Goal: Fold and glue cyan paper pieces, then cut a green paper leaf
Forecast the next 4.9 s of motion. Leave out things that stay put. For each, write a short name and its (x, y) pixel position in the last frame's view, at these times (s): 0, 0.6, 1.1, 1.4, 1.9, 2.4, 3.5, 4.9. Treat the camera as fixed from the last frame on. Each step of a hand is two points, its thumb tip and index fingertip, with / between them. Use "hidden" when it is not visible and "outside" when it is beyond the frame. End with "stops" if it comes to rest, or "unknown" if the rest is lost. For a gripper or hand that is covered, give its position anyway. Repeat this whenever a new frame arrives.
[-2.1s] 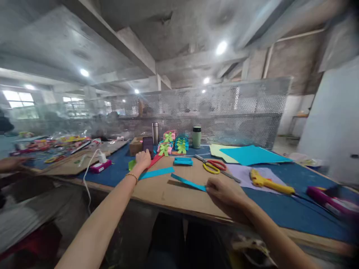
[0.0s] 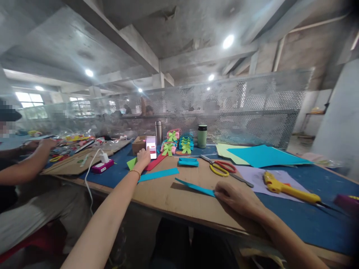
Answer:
left hand: (147, 155)/(148, 148) (161, 154)/(163, 154) (145, 154)/(147, 149) (146, 153)/(149, 148) (178, 165)/(184, 164) (202, 193)/(209, 190) (213, 207)/(214, 199) (182, 185)/(183, 189)
right hand: (218, 191)/(220, 195) (218, 191)/(220, 195) (217, 191)/(220, 195) (218, 191)/(221, 196) (218, 191)/(220, 195) (217, 194)/(218, 197) (234, 198)/(227, 196) (210, 206)/(213, 204)

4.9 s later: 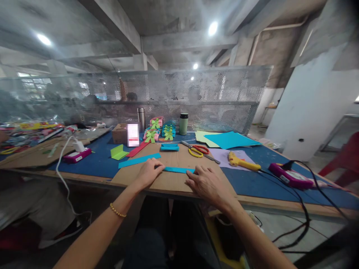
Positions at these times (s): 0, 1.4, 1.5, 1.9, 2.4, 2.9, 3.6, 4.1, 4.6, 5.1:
left hand: (164, 165)/(164, 169) (160, 165)/(164, 165) (166, 169)/(169, 169) (169, 176)/(178, 171) (169, 177)/(179, 171) (158, 175)/(159, 174) (176, 172)/(168, 173) (165, 173)/(160, 171) unknown

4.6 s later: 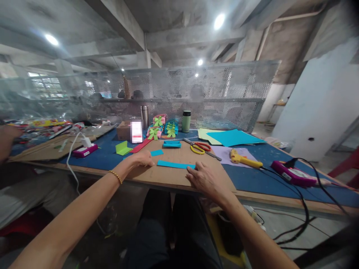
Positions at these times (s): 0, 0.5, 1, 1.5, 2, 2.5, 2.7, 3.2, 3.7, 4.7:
right hand: (188, 174)/(190, 175) (188, 175)/(189, 173) (201, 169)/(198, 172) (192, 168)/(197, 170) (193, 170)/(200, 171) (206, 169)/(211, 170) (209, 168)/(215, 170) (200, 163)/(202, 167) (199, 167)/(197, 165) (199, 166)/(197, 166)

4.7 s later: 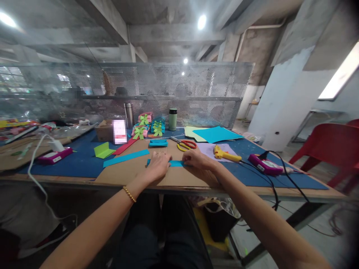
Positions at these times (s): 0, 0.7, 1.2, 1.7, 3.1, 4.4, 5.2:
folded cyan paper strip: (173, 164) (173, 165) (175, 166) (179, 166) (182, 166) (171, 166) (171, 166)
left hand: (170, 163)/(171, 161) (168, 161)/(171, 164) (170, 165)/(172, 168) (171, 168)/(178, 169) (169, 170)/(183, 166) (166, 164)/(169, 163) (169, 165)/(165, 165)
right hand: (186, 163)/(184, 163) (183, 168)/(187, 170) (186, 165)/(185, 170) (186, 168)/(185, 171) (187, 166)/(191, 166) (176, 164)/(182, 168) (174, 164)/(183, 165)

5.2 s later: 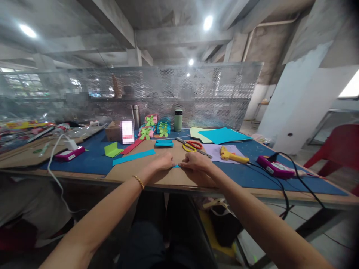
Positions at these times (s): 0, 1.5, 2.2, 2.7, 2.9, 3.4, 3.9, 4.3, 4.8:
left hand: (175, 165)/(170, 165) (160, 163)/(155, 165) (166, 172)/(164, 171) (162, 166)/(160, 169) (164, 165)/(162, 164) (164, 166)/(161, 166) (160, 165)/(158, 168) (151, 161)/(150, 166) (167, 165)/(165, 168)
right hand: (180, 164)/(189, 165) (181, 163)/(188, 164) (181, 162)/(188, 163) (181, 163)/(188, 164) (181, 162)/(189, 164) (180, 161)/(181, 162) (171, 164)/(169, 167) stops

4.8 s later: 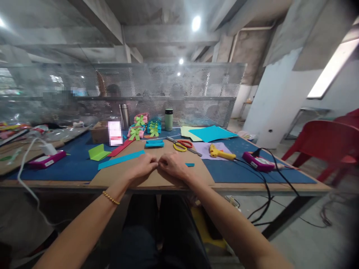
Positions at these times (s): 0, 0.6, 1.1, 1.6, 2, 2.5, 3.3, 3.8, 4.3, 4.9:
folded cyan paper strip: (172, 164) (168, 164) (160, 164) (172, 153) (170, 145) (165, 142) (166, 152) (166, 156) stops
yellow hot glue gun: (220, 153) (220, 153) (220, 153) (220, 153) (220, 153) (220, 153) (219, 152) (187, 154) (180, 152) (180, 152)
left hand: (158, 165)/(155, 168) (151, 167)/(147, 170) (152, 166)/(152, 164) (161, 156)/(162, 159) (161, 152)/(164, 151) (157, 149)/(160, 153) (156, 154)/(157, 156) (157, 156)/(158, 158) stops
right hand: (161, 164)/(161, 166) (190, 162)/(188, 164) (169, 160)/(168, 164) (178, 143)/(178, 146) (185, 140)/(183, 143) (225, 143)/(221, 143) (222, 154)/(223, 154) (194, 157)/(192, 162) (184, 156)/(186, 161) (183, 155)/(186, 162)

